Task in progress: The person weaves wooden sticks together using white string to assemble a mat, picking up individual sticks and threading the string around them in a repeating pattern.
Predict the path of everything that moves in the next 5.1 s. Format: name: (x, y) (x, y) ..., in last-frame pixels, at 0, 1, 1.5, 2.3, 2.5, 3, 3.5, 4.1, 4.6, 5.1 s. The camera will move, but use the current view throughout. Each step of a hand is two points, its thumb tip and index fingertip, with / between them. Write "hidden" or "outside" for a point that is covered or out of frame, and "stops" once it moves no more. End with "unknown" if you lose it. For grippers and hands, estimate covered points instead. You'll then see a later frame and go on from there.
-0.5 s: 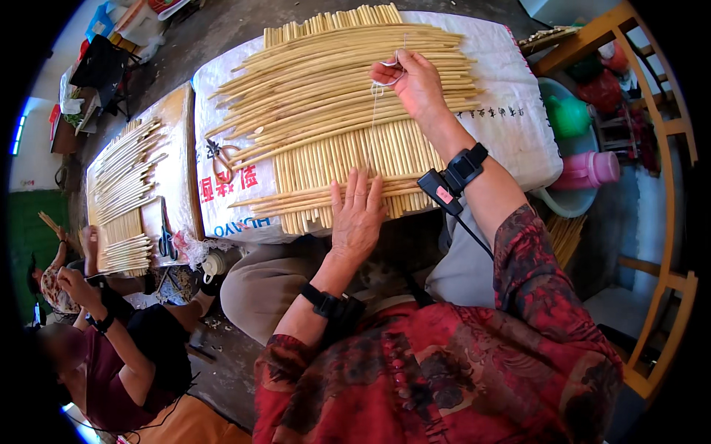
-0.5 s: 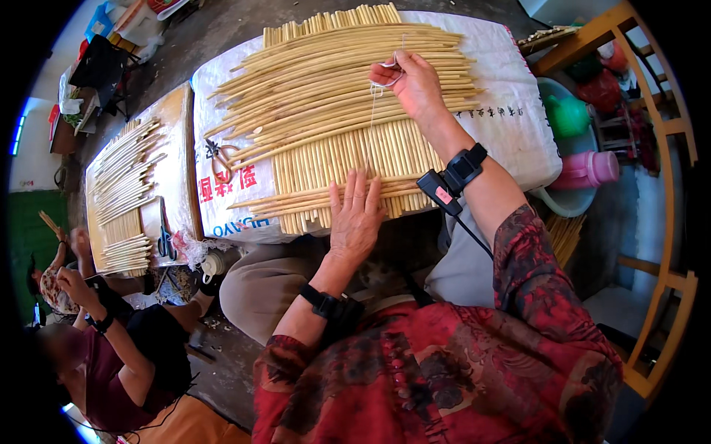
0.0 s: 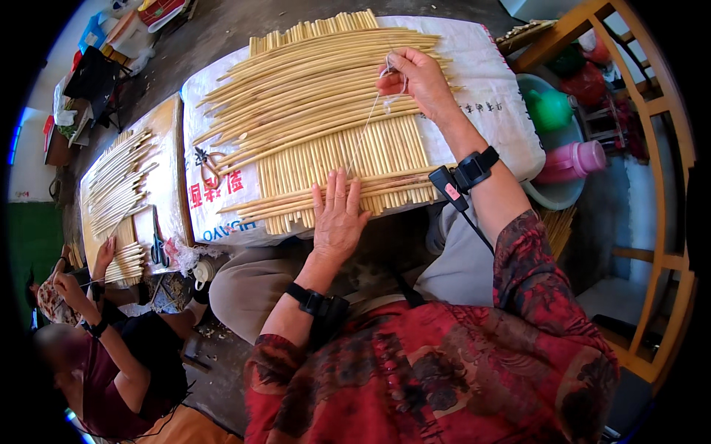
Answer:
white string with needle: (374, 105) (402, 115) (429, 118) (396, 154) (376, 157) (364, 173) (363, 170) (357, 169) (426, 123) (391, 150)
left hand: (366, 214)/(355, 179) (375, 215)/(358, 182) (371, 213)/(356, 182) (331, 178)/(333, 174) (337, 182)/(336, 179) (345, 196)/(345, 183) (346, 197)/(352, 185) (345, 197)/(352, 187) (343, 194)/(350, 183) (333, 185)/(340, 171)
right hand: (393, 54)/(386, 62) (470, 42)/(458, 37) (501, 49)/(490, 43) (413, 135)/(412, 134) (387, 150)/(388, 146) (366, 170)/(370, 169) (364, 161)/(365, 158) (359, 161)/(363, 159) (503, 63)/(505, 61) (440, 124)/(441, 125)

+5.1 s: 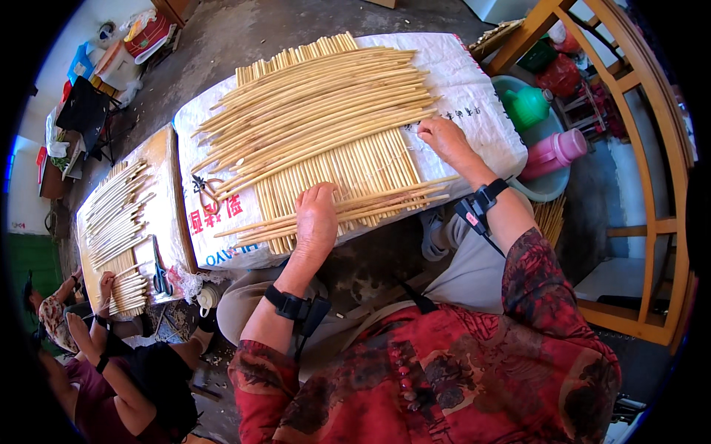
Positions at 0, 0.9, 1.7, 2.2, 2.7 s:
white string with needle: (380, 164) (386, 159) (361, 182) (367, 179) (358, 181)
left hand: (328, 202)/(334, 188) (348, 185)/(348, 175) (332, 173)/(340, 172) (339, 174)/(347, 173) (333, 167)/(341, 167)
right hand: (423, 135)/(424, 136) (432, 136)/(431, 136) (372, 140)/(372, 137) (373, 141)/(368, 136) (376, 136)/(372, 132)

